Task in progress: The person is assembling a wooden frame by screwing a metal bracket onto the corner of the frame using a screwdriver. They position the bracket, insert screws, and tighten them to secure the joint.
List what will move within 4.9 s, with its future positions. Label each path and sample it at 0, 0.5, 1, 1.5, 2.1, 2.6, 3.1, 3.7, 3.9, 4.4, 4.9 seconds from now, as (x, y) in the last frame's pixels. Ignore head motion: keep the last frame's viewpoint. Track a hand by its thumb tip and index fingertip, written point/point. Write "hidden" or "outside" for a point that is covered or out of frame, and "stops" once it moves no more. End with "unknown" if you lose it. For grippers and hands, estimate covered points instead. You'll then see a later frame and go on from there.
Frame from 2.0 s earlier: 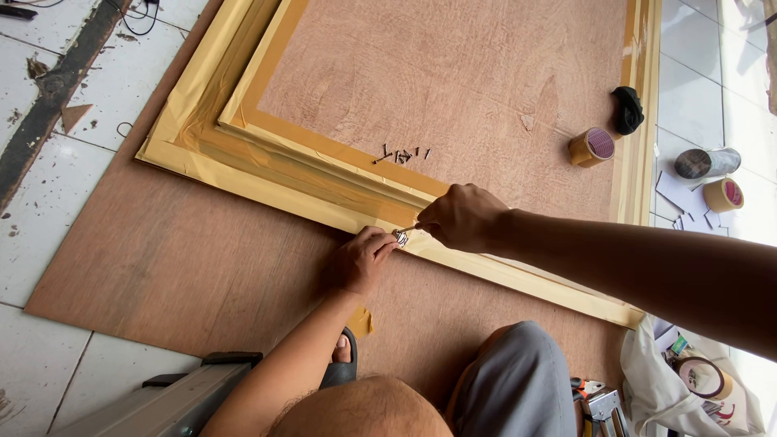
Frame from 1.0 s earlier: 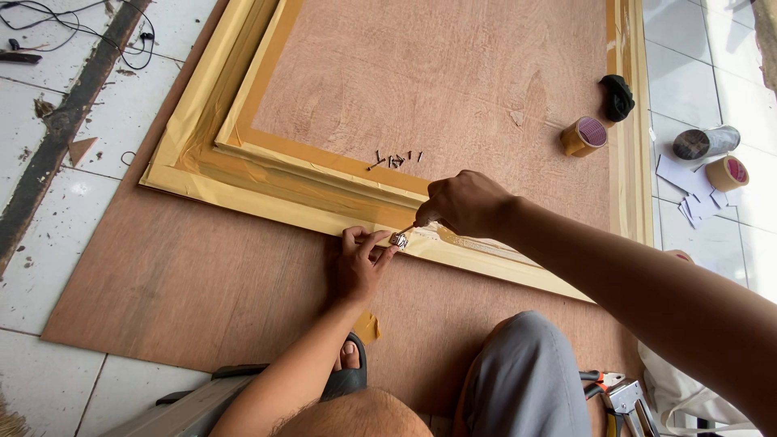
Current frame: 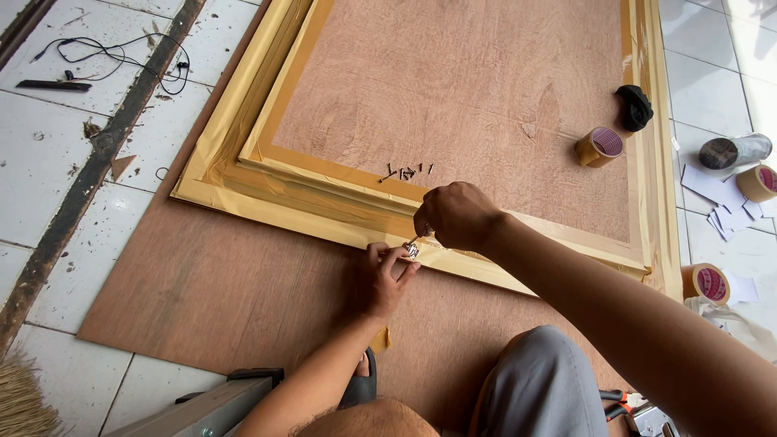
left hand: (417, 263)/(407, 253) (408, 254)/(408, 251) (403, 252)/(404, 252) (402, 252)/(400, 254) (406, 253)/(403, 254) (404, 251)/(401, 252) (404, 250)/(401, 248) (405, 246)/(399, 245) (405, 247)/(403, 246) (409, 248)/(401, 249) (402, 250)/(398, 251)
right hand: (438, 229)/(429, 231) (438, 225)/(429, 229) (422, 229)/(420, 234) (443, 237)/(437, 237) (446, 239)/(444, 219) (436, 238)/(427, 236) (454, 239)/(438, 243) (430, 233)/(442, 220) (454, 236)/(430, 240) (422, 230)/(421, 217) (420, 229)/(430, 230)

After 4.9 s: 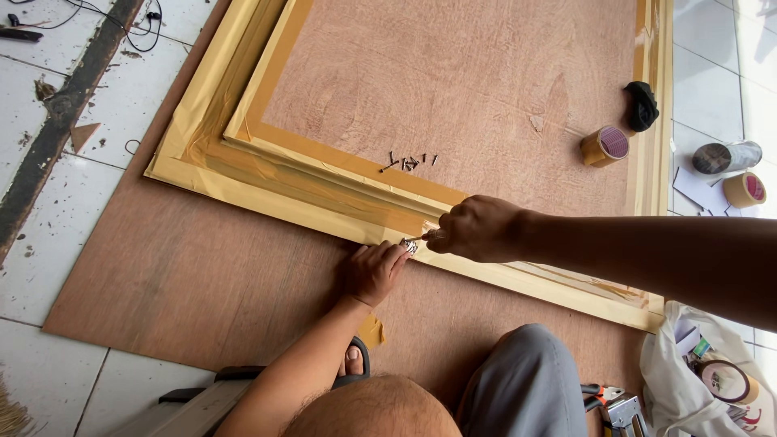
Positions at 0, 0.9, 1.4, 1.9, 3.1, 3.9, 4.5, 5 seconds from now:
red-handled screwdriver: (433, 234) (429, 230) (428, 234) (429, 234) (435, 243) (434, 310) (408, 345) (408, 345)
left hand: (406, 253)/(402, 253) (407, 251)/(404, 249) (408, 252)/(408, 248) (408, 251)/(405, 251) (410, 253)/(408, 247) (358, 233)/(356, 244) (392, 233)/(393, 255) (413, 262)/(398, 226)
right hand: (434, 241)/(443, 241) (449, 238)/(428, 245) (450, 253)/(427, 224) (435, 239)/(441, 236) (453, 249)/(451, 249) (430, 334)/(431, 329) (436, 262)/(424, 273) (445, 259)/(429, 272)

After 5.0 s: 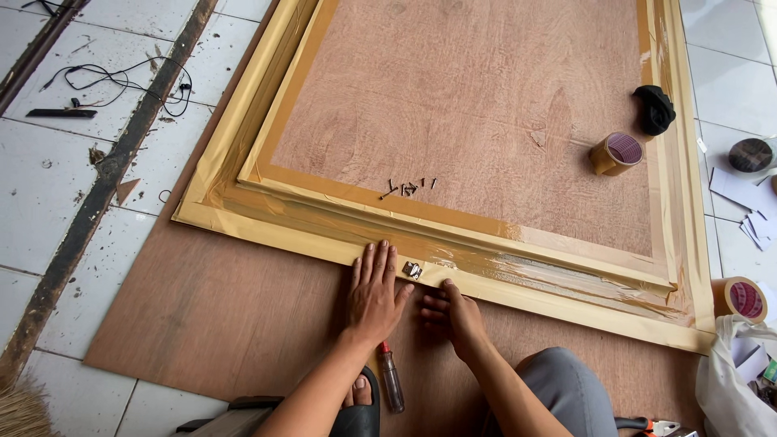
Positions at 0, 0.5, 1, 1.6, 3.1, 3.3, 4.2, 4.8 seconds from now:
red-handled screwdriver: (388, 364) (388, 364) (389, 370) (441, 273) (406, 261) (397, 247) (390, 238) (398, 249)
left hand: (411, 283)/(395, 249) (405, 286)/(383, 252) (392, 299)/(407, 272) (403, 304)/(407, 270) (405, 274)/(400, 243) stops
right hand: (447, 279)/(435, 294) (442, 285)/(434, 289) (377, 356)/(396, 362) (474, 279)/(463, 259) (443, 269)/(435, 265) (432, 267)/(438, 274) (430, 256)/(429, 259) (439, 274)/(440, 248)

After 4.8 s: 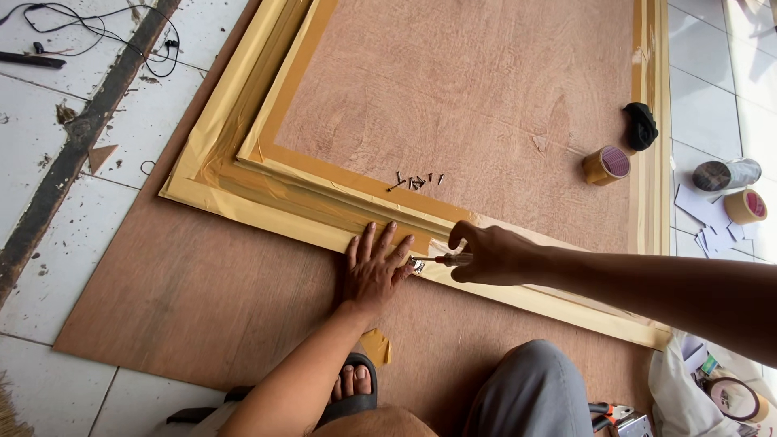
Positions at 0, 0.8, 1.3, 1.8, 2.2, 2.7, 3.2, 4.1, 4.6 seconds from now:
red-handled screwdriver: (447, 259) (447, 260) (441, 254) (445, 257) (447, 253) (450, 259) (452, 256) (482, 276) (423, 357)
left hand: (413, 268)/(412, 238) (413, 269)/(413, 240) (413, 263)/(413, 234) (414, 269)/(414, 238) (417, 266)/(418, 237) (410, 265)/(411, 236) (419, 273)/(413, 235) (419, 269)/(415, 266) (416, 270)/(411, 262)
right hand: (458, 276)/(457, 248) (443, 265)/(456, 240) (449, 263)/(435, 268) (465, 286)/(443, 264) (447, 255)/(439, 256) (473, 268)/(443, 258) (455, 263)/(452, 248) (481, 302)/(484, 280) (445, 365)/(435, 357)

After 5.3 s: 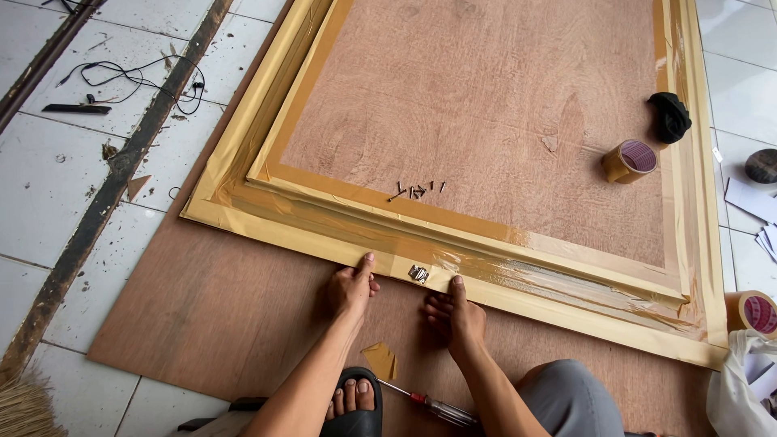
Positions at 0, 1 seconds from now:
left hand: (370, 255)/(373, 279) (408, 267)/(408, 263)
right hand: (456, 277)/(437, 298) (463, 288)/(460, 290)

